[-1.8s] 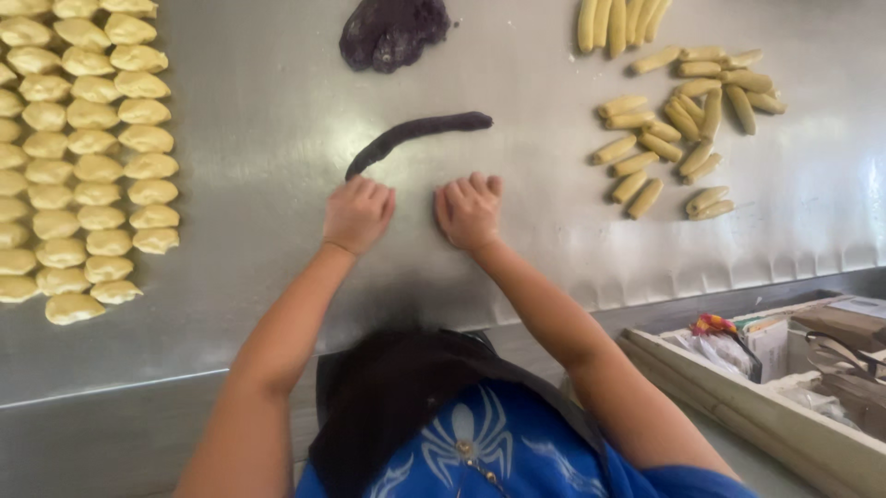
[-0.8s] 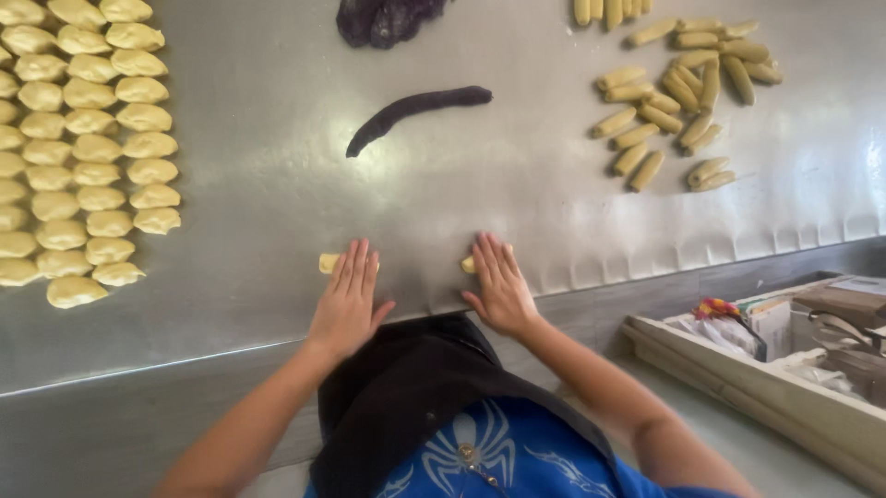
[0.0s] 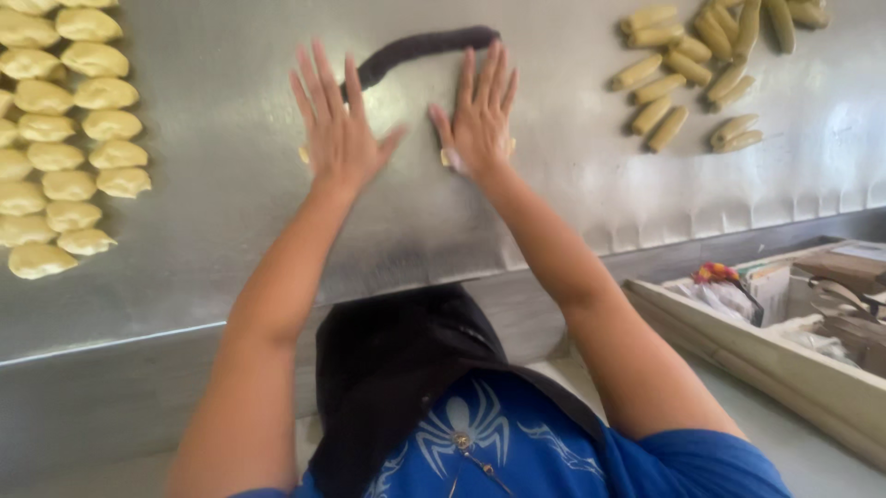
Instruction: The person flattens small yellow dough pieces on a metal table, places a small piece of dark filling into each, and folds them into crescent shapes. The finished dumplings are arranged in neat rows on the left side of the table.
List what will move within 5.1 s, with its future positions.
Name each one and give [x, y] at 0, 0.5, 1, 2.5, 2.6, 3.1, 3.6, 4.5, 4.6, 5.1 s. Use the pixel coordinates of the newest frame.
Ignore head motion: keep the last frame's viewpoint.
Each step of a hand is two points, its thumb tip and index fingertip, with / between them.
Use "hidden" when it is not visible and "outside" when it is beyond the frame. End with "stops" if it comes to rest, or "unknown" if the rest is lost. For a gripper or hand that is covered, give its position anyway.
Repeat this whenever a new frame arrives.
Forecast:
dark purple filling rope: [411, 46] [411, 46] [411, 46] [411, 46] [411, 46] [411, 46] [411, 46] [434, 71] [432, 74] [409, 82]
yellow dough piece: [334, 155] [354, 224] [487, 190] hidden hidden hidden hidden hidden hidden hidden
yellow dough piece: [478, 152] [484, 224] [499, 184] hidden hidden hidden hidden hidden hidden hidden
yellow dough piece: [123, 181] [123, 181] [123, 181] [317, 225] [340, 206] hidden hidden [375, 207] stops
yellow dough piece: [118, 154] [118, 154] [118, 154] [452, 197] [466, 197] stops
left hand: [401, 137]/[340, 72] [389, 248]/[385, 222] [491, 214]/[464, 142] [316, 240]/[299, 232] [344, 220]/[341, 205] [423, 178]/[417, 120] [415, 158]/[415, 131] [469, 107]/[475, 86] [484, 90]/[488, 60] [501, 102]/[502, 74]
right hand: [435, 115]/[477, 67] [463, 241]/[453, 222] [508, 192]/[494, 174] [445, 210]/[455, 178] [465, 206]/[481, 182] [429, 147]/[471, 101] [447, 135]/[462, 107] [490, 87]/[501, 48] [485, 84]/[489, 54] [509, 117]/[522, 98]

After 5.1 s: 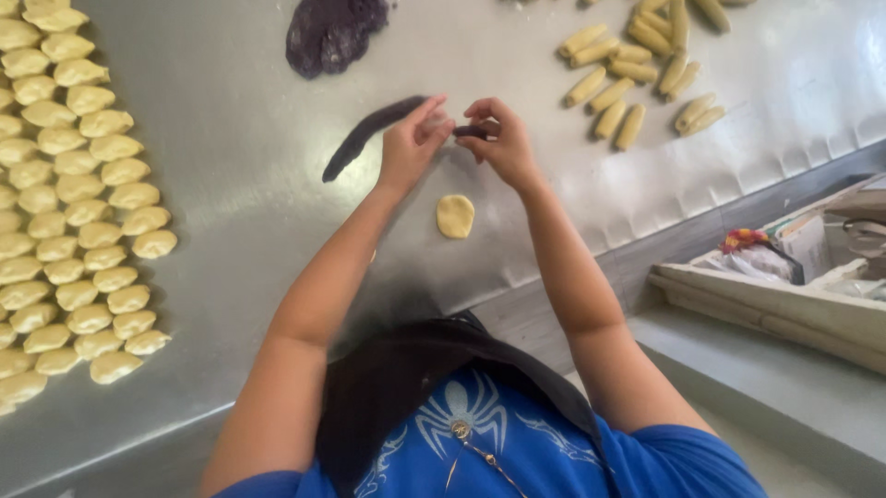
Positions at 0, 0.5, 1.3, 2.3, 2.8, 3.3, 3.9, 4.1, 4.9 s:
yellow dough piece: [359, 246] [359, 246] hidden [355, 269] [348, 249] [343, 257] [337, 267] [345, 252] [377, 192]
yellow dough piece: [454, 216] [454, 216] [454, 216] [446, 233] [451, 227] [455, 240] [461, 255] [463, 239] [469, 175]
small dark filling piece: [469, 131] [432, 209] [437, 216] hidden hidden hidden hidden hidden hidden
left hand: [448, 126]/[443, 102] [395, 203]/[393, 196] [369, 208]/[357, 174] [368, 238]/[367, 226] [368, 253]/[360, 253] [386, 221]/[370, 228] [387, 298]/[362, 236] [411, 211]/[387, 160] [426, 149]/[401, 95]
right hand: [463, 138]/[470, 117] [432, 207]/[429, 194] [439, 163]/[454, 142] [435, 207]/[429, 199] [453, 220]/[446, 202] [412, 191]/[423, 195] [418, 273]/[441, 224] [424, 180]/[462, 142] [433, 115]/[471, 78]

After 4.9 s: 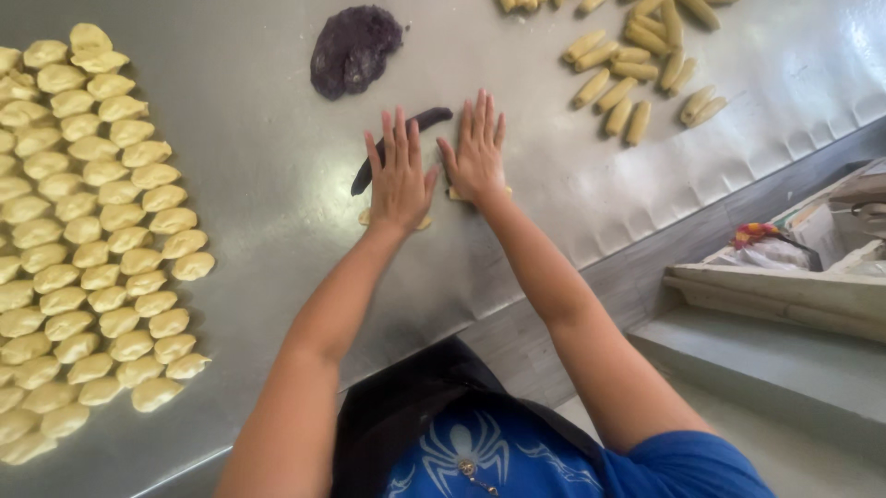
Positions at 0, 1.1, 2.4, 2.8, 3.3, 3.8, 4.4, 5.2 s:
dark purple filling rope: [392, 138] [392, 138] [392, 138] [392, 138] [392, 138] [392, 138] [325, 194] [319, 182]
yellow dough piece: [395, 219] outside hidden hidden hidden hidden hidden hidden
yellow dough piece: [479, 192] outside hidden hidden hidden hidden hidden hidden
yellow dough piece: [192, 266] [192, 266] [305, 323] [293, 318] stops
yellow dough piece: [183, 243] [183, 243] [368, 255] [410, 255] stops
left hand: [437, 172]/[409, 125] [475, 260]/[462, 242] [310, 307]/[314, 297] [307, 274]/[251, 249] [291, 237]/[300, 223] [340, 250]/[312, 222] [362, 173]/[353, 166] [364, 266]/[359, 258]
right hand: [440, 140]/[472, 101] outside [374, 256]/[372, 239] [398, 217]/[407, 188] [372, 185]/[365, 175] [388, 214]/[383, 186] [375, 178]/[368, 163] [385, 259]/[384, 248]

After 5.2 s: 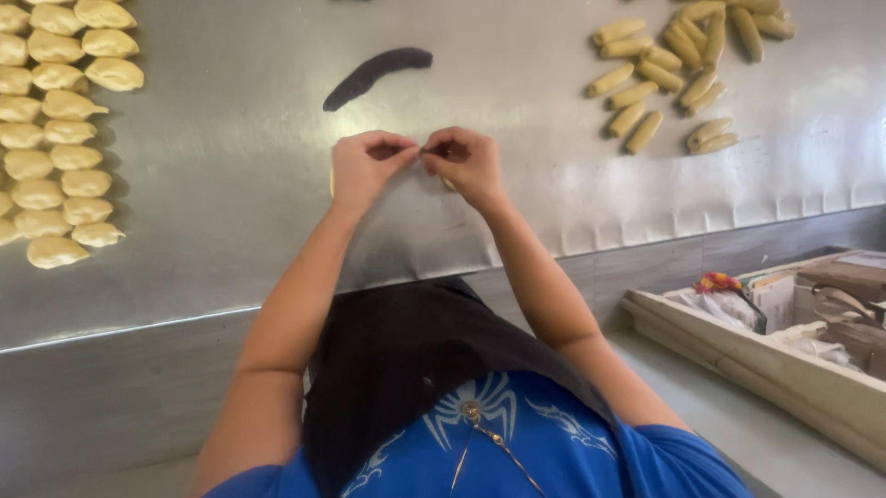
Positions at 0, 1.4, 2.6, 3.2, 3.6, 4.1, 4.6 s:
yellow dough piece: [336, 183] [348, 179] [338, 195] [338, 149] [348, 146] [359, 194] [395, 152]
yellow dough piece: [454, 177] [452, 166] [469, 189] [470, 144] [483, 148] [476, 199] [493, 155]
small dark filling piece: [407, 149] [354, 174] hidden hidden hidden hidden hidden
small dark filling piece: [433, 149] [453, 164] hidden hidden hidden hidden hidden
left hand: [412, 152]/[408, 144] [350, 189]/[353, 173] [396, 217]/[364, 161] [410, 130]/[360, 66] [415, 150]/[373, 87] [412, 237]/[380, 177] [451, 130]/[437, 68]
right hand: [432, 155]/[435, 144] [475, 183]/[456, 168] [425, 200]/[455, 152] [421, 118]/[451, 72] [434, 125]/[468, 84] [436, 234]/[462, 185] [459, 129]/[464, 89]

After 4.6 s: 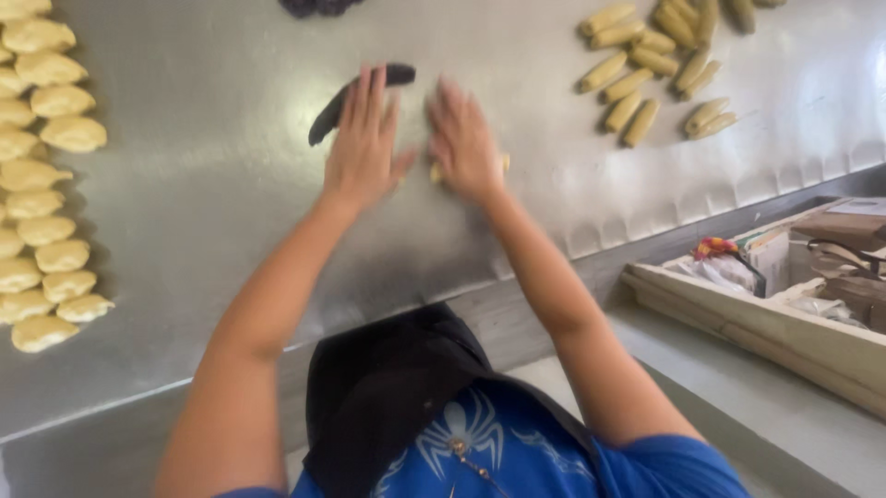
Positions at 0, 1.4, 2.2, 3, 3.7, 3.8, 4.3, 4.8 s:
yellow dough piece: [365, 180] outside outside outside outside outside hidden hidden
yellow dough piece: [468, 169] outside outside outside outside outside hidden hidden
yellow dough piece: [72, 133] hidden [5, 172] [317, 193] [308, 238] [307, 242] [329, 224] [334, 227]
yellow dough piece: [62, 101] hidden [24, 139] [415, 129] hidden hidden hidden hidden
left hand: [420, 148]/[394, 87] [469, 159]/[458, 136] [76, 184]/[57, 163] [312, 199]/[309, 193] [382, 191]/[358, 144] [388, 208]/[369, 161] [362, 158]/[363, 132] [379, 169]/[368, 123]
right hand: [429, 142]/[428, 100] [454, 142]/[442, 116] [82, 153]/[45, 138] [425, 149]/[431, 135] [372, 164]/[404, 112] [376, 183]/[401, 132] [395, 131]/[405, 110] [401, 142]/[413, 108]

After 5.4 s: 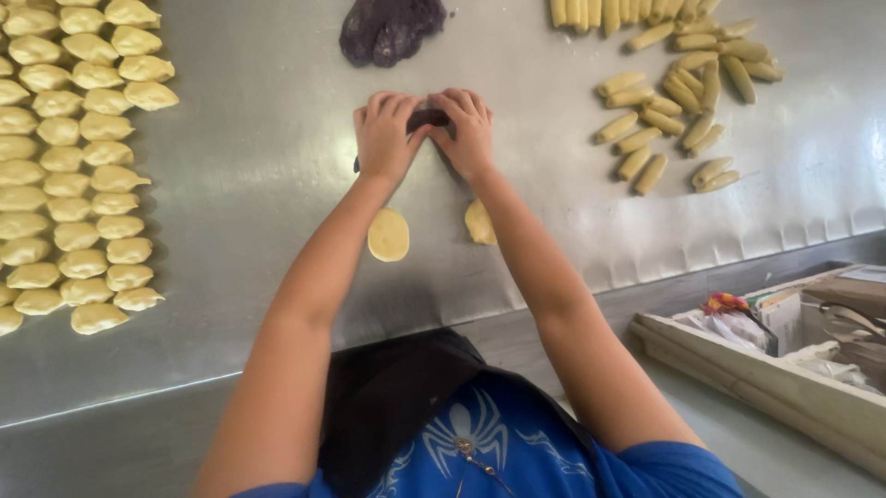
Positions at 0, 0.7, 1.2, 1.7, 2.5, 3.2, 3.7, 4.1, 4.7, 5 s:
dark purple filling rope: [399, 127] [374, 125] stops
yellow dough piece: [388, 235] [388, 235] [388, 235] [388, 235] [380, 237] [381, 266] [372, 248] [365, 234] [356, 216] [373, 177]
yellow dough piece: [480, 221] [480, 221] [480, 221] [480, 221] [465, 217] hidden hidden hidden hidden [479, 176]
small dark filling piece: hidden hidden [400, 179] [380, 214] hidden hidden hidden hidden hidden hidden
small dark filling piece: hidden [456, 151] [470, 173] [482, 198] [462, 206] hidden hidden hidden hidden hidden
left hand: [428, 128]/[419, 98] [444, 152]/[441, 135] [407, 186]/[405, 175] [388, 225]/[385, 214] [386, 206]/[390, 185] [411, 197]/[397, 206] [398, 211]/[388, 217] [403, 216]/[392, 211] [414, 232]/[388, 180] [435, 164]/[399, 107]
right hand: [428, 130]/[433, 96] [445, 162]/[449, 141] [461, 186]/[465, 173] [490, 196]/[495, 191] [466, 183]/[456, 170] [428, 189]/[436, 186] [446, 195]/[454, 197] [443, 195]/[450, 199] [437, 215]/[467, 177] [438, 142]/[469, 102]

